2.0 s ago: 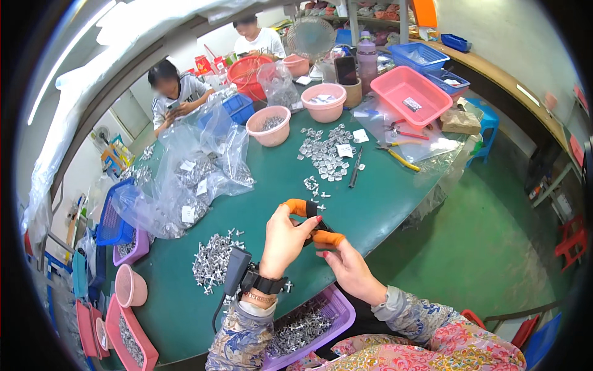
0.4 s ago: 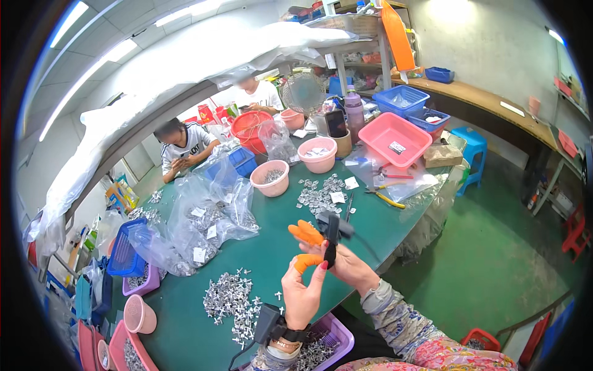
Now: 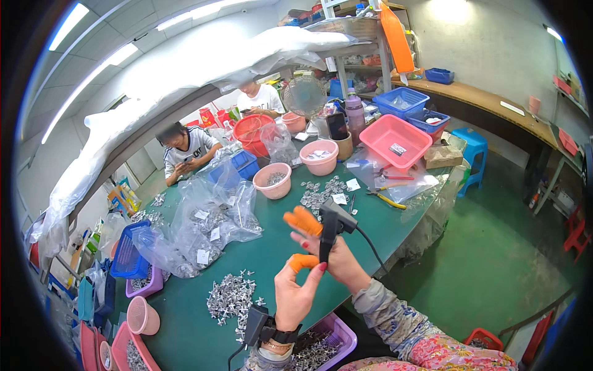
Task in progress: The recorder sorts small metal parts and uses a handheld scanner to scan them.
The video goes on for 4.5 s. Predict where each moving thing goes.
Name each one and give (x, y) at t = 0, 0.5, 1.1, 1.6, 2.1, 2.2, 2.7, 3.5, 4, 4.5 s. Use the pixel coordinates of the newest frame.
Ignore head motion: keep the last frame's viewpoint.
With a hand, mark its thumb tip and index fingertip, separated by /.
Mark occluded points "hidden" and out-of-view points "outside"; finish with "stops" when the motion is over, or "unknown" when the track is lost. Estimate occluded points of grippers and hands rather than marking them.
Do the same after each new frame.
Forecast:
left hand: (322, 267)/(319, 263) (341, 291)/(339, 283) (336, 252)/(316, 243) (297, 241)/(292, 227) (328, 249)/(325, 240) (327, 251)/(323, 242) (334, 260)/(314, 244) (360, 293)/(357, 262) (372, 333)/(382, 296) (366, 335)/(364, 281)
right hand: (307, 238)/(297, 211) (276, 226)/(284, 189) (285, 249)/(282, 242) (282, 218)/(279, 214) (269, 211)/(262, 211) (267, 214)/(261, 213) (270, 204)/(254, 206) (299, 290)/(296, 280) (358, 329)/(340, 285) (354, 313)/(325, 280)

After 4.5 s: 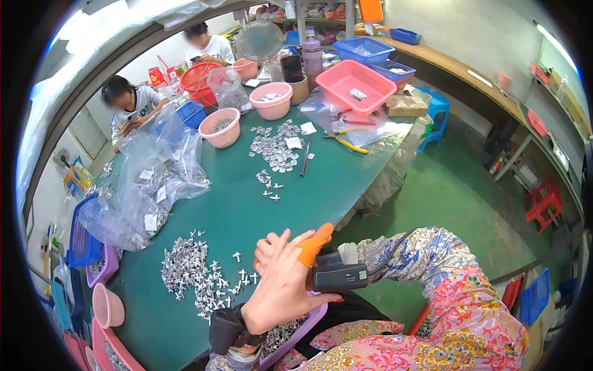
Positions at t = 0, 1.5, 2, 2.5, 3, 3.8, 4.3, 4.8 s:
left hand: (336, 296)/(326, 232) (269, 256)/(257, 237) (293, 270)/(290, 248) (283, 271)/(279, 256) (280, 268)/(274, 252) (276, 270)/(269, 259) (276, 273)/(269, 264) (295, 296)/(288, 287)
right hand: (318, 272)/(279, 234) (276, 233)/(266, 222) (282, 337)/(242, 316) (270, 335)/(233, 319) (279, 331)/(234, 323) (267, 323)/(227, 317) (270, 343)/(226, 316) (276, 338)/(232, 317)

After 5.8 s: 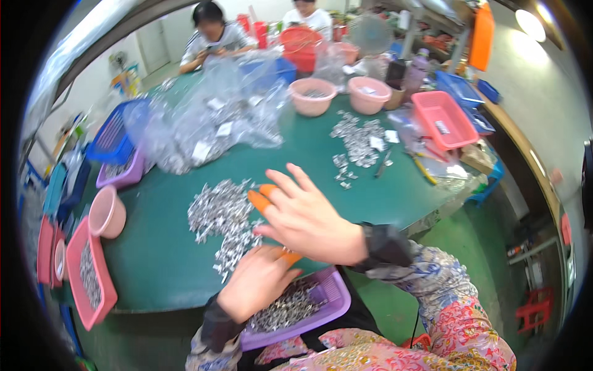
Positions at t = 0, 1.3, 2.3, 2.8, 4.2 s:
left hand: (298, 272)/(294, 262) (314, 286)/(292, 235) (250, 303)/(223, 256) (228, 289)/(222, 268) unknown
right hand: (264, 240)/(259, 205) (254, 229)/(244, 208) (315, 265)/(304, 233) (319, 247)/(309, 230) (390, 359)/(391, 340)

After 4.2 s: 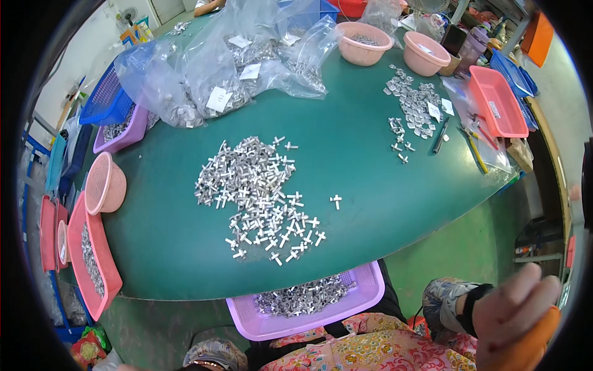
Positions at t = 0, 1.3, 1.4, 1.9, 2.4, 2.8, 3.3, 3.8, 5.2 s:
small metal crosses: hidden (304, 255) (304, 256) (302, 256) (303, 258) hidden hidden hidden (301, 267)
small metal cross: hidden (339, 241) (339, 241) (335, 247) (323, 251) (341, 240) hidden hidden hidden
right hand: outside (340, 255)/(340, 230) (341, 254)/(342, 228) (336, 257)/(335, 239) (329, 257)/(326, 241) (344, 246)/(339, 233) (358, 243)/(352, 213) (354, 240)/(346, 223) (340, 251)/(336, 231)

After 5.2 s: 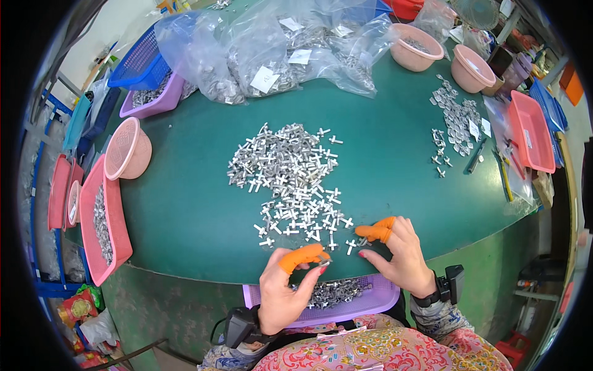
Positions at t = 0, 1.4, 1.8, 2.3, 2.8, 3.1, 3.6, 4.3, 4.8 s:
small metal crosses: (323, 263) (303, 270) (305, 266) (310, 266) (306, 267) (306, 265) hidden hidden hidden
left hand: (317, 269)/(316, 252) (295, 276)/(298, 260) (298, 272)/(298, 256) (303, 271)/(304, 259) (299, 273)/(298, 256) (297, 272)/(297, 255) (300, 298)/(302, 280) (308, 265)/(311, 258) (312, 261)/(312, 237)
right hand: (363, 252)/(363, 232) (346, 242)/(340, 227) (365, 243)/(358, 235) (360, 249)/(357, 227) (348, 254)/(348, 228) (342, 253)/(342, 229) (358, 282)/(351, 262) (359, 248)/(358, 239) (332, 245)/(327, 227)

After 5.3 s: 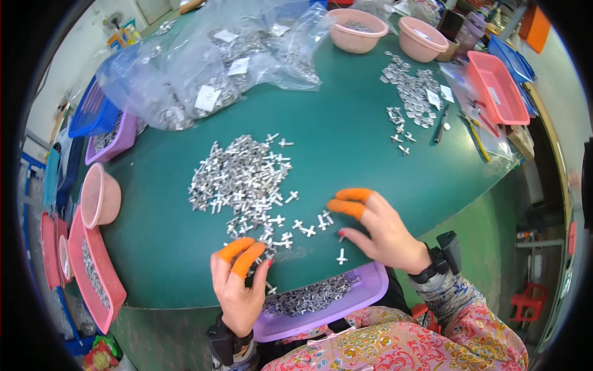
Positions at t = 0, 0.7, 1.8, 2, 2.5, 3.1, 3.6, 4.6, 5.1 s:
small metal crosses: hidden hidden (327, 239) (336, 234) (337, 230) (357, 229) (361, 225) (342, 235) hidden
small metal crosses: hidden hidden hidden hidden hidden (325, 238) (290, 255) (287, 279) hidden
left hand: (261, 261)/(259, 248) (252, 265)/(251, 251) (265, 287)/(256, 271) (260, 277)/(259, 264) (324, 246)/(323, 234) (316, 245)/(316, 235) (282, 261)/(282, 246) (277, 286)/(280, 276) (276, 276)/(264, 254)
right hand: (347, 228)/(336, 204) (334, 258)/(327, 233) (333, 246)/(333, 229) (339, 238)/(335, 228) (338, 238)/(328, 220) (353, 236)/(350, 222) (360, 230)/(356, 220) (345, 245)/(336, 231) (334, 275)/(323, 264)

